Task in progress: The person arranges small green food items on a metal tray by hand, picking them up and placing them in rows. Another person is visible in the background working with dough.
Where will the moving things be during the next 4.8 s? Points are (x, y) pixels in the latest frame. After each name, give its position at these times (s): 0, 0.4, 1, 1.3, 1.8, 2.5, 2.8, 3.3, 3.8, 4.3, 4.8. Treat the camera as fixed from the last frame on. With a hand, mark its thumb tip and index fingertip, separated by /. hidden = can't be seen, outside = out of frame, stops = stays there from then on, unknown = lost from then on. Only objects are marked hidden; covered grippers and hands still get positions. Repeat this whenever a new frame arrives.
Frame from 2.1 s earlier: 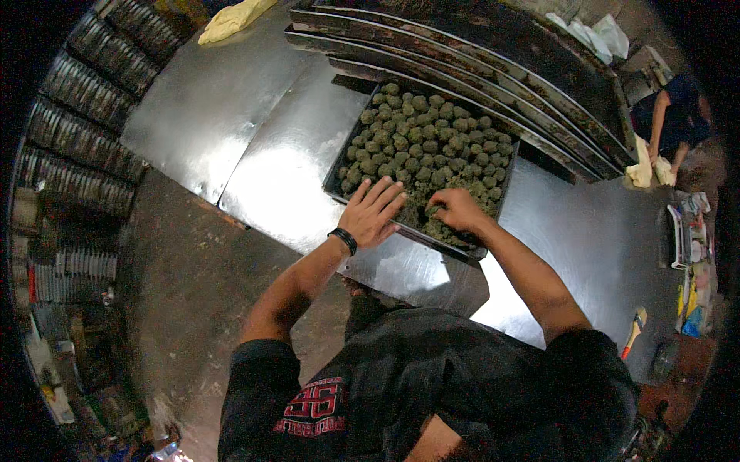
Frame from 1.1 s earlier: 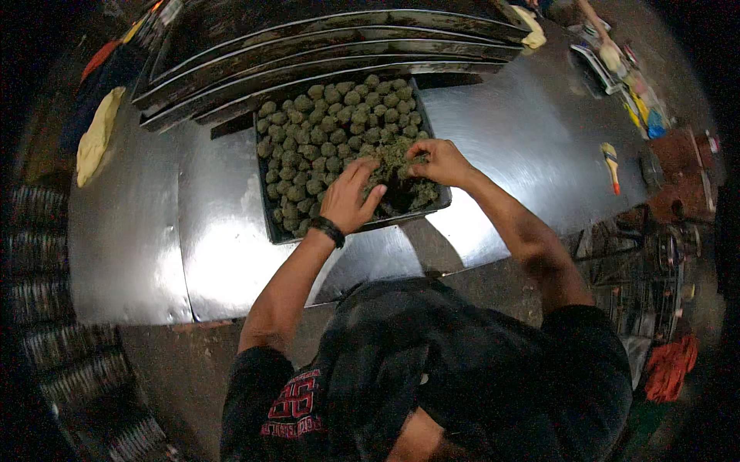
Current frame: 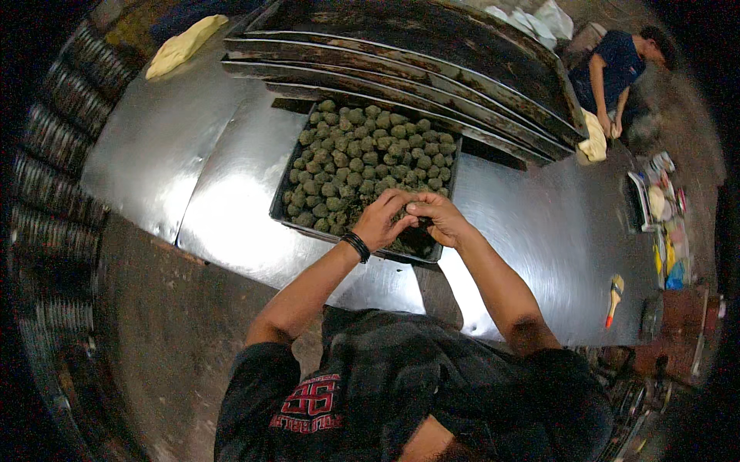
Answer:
green filling ball: (397, 215) (383, 203) (381, 212) (379, 217) (379, 213) (379, 207) (377, 209) (357, 205) hidden hidden hidden
left hand: (412, 219)/(411, 196) (393, 205)/(393, 196) (401, 185)/(396, 208) (381, 192)/(384, 200) (392, 207)/(383, 205) (384, 181)/(388, 198) (388, 188)/(385, 197) (359, 177)/(363, 192) (354, 180)/(358, 196) (364, 194)/(365, 200) (356, 193)/(352, 195)
right hand: (410, 204)/(407, 201) (403, 203)/(404, 205) (429, 190)/(425, 210) (401, 213)/(403, 206) (415, 212)/(411, 206) (399, 212)/(402, 199) (435, 188)/(437, 208) (405, 220)/(404, 216) (407, 205)/(406, 198) (412, 220)/(413, 213) (414, 210)/(417, 216)

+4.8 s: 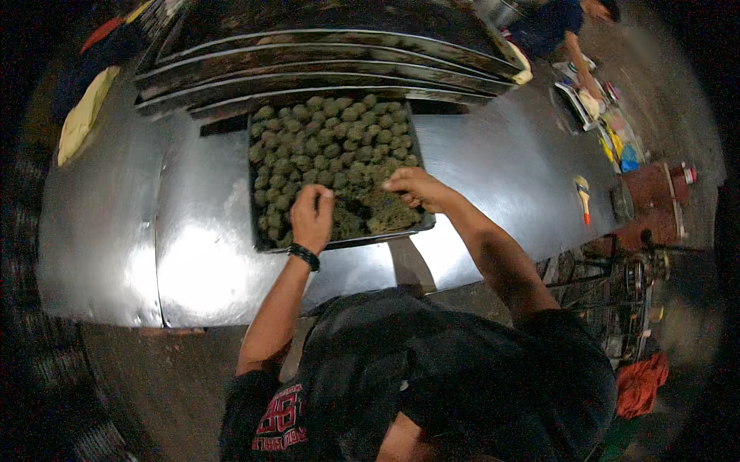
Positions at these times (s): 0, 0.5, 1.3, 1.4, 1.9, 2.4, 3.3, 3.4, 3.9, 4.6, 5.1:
green filling ball: hidden hidden (348, 196) (347, 193) (379, 190) (389, 214) (347, 266) (335, 271) (384, 246) (398, 239) (321, 201)
green filling ball: hidden hidden (402, 179) (405, 179) (441, 189) (452, 188) (395, 245) (393, 245) (445, 228) (437, 224) (370, 192)
left hand: (330, 191)/(324, 195) (321, 177)/(326, 195) (337, 167)/(346, 182) (337, 164)/(347, 180) (374, 164)/(383, 175) (365, 194)/(384, 204) (330, 241)/(343, 243) (316, 244)/(332, 251) (366, 225)/(383, 235) (374, 217)/(393, 229) (301, 169)/(320, 192)
right hand: (388, 185)/(391, 190) (362, 172)/(374, 175) (397, 154)/(391, 161) (400, 151)/(400, 166) (441, 163)/(432, 173) (446, 165)/(443, 179) (390, 221)/(383, 231) (390, 219)/(386, 236) (442, 205)/(437, 218) (426, 198)/(426, 216) (359, 160)/(359, 176)

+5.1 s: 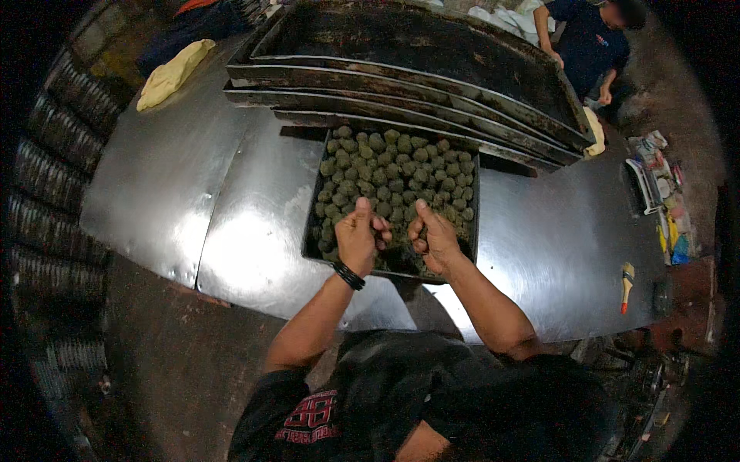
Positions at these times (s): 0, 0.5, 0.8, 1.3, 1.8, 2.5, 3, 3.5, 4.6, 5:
green filling ball: hidden hidden hidden hidden (365, 242) (376, 237) (383, 234) hidden (411, 224) (407, 226)
left hand: (364, 197)/(376, 223) (344, 124)/(363, 139) (355, 149)/(355, 141) (371, 249)/(364, 236) (378, 238)/(371, 225) (414, 207)/(420, 222) (397, 228)/(393, 229) (384, 217)/(384, 229) (410, 189)/(413, 215) (402, 202)/(402, 228)
right hand: (420, 203)/(416, 217) (389, 134)/(398, 140) (424, 188)/(425, 182) (419, 241)/(418, 229) (427, 235)/(428, 226) (419, 246)/(418, 228) (434, 252)/(425, 243) (432, 240)/(425, 233) (433, 219)/(435, 217) (430, 201)/(430, 219)

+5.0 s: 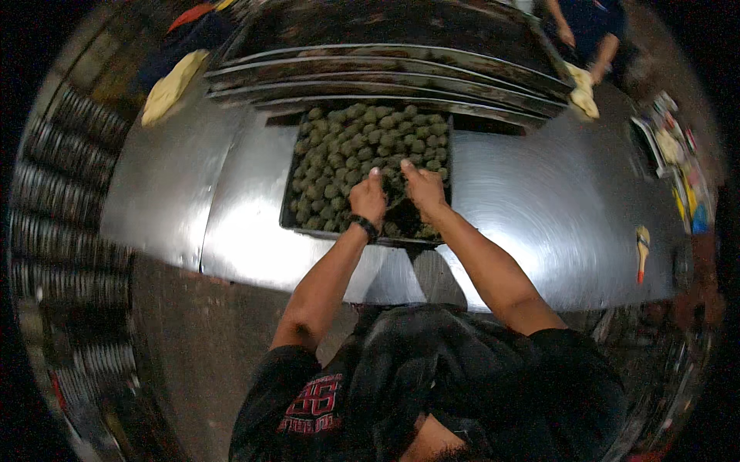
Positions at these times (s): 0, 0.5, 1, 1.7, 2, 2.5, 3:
green filling ball: (415, 192) (414, 188) (420, 198) (426, 196) (429, 197) hidden hidden
left hand: (373, 169)/(379, 196) (364, 179)/(376, 183) (386, 178)/(387, 183) (374, 174)/(388, 190) (377, 179)/(388, 194) (371, 174)/(375, 191) (362, 205)/(358, 205)
right hand: (404, 167)/(408, 186) (401, 171)/(408, 183) (419, 176)/(418, 186) (421, 170)/(420, 188) (424, 173)/(419, 187) (409, 189)/(417, 196) (425, 235)/(426, 233)

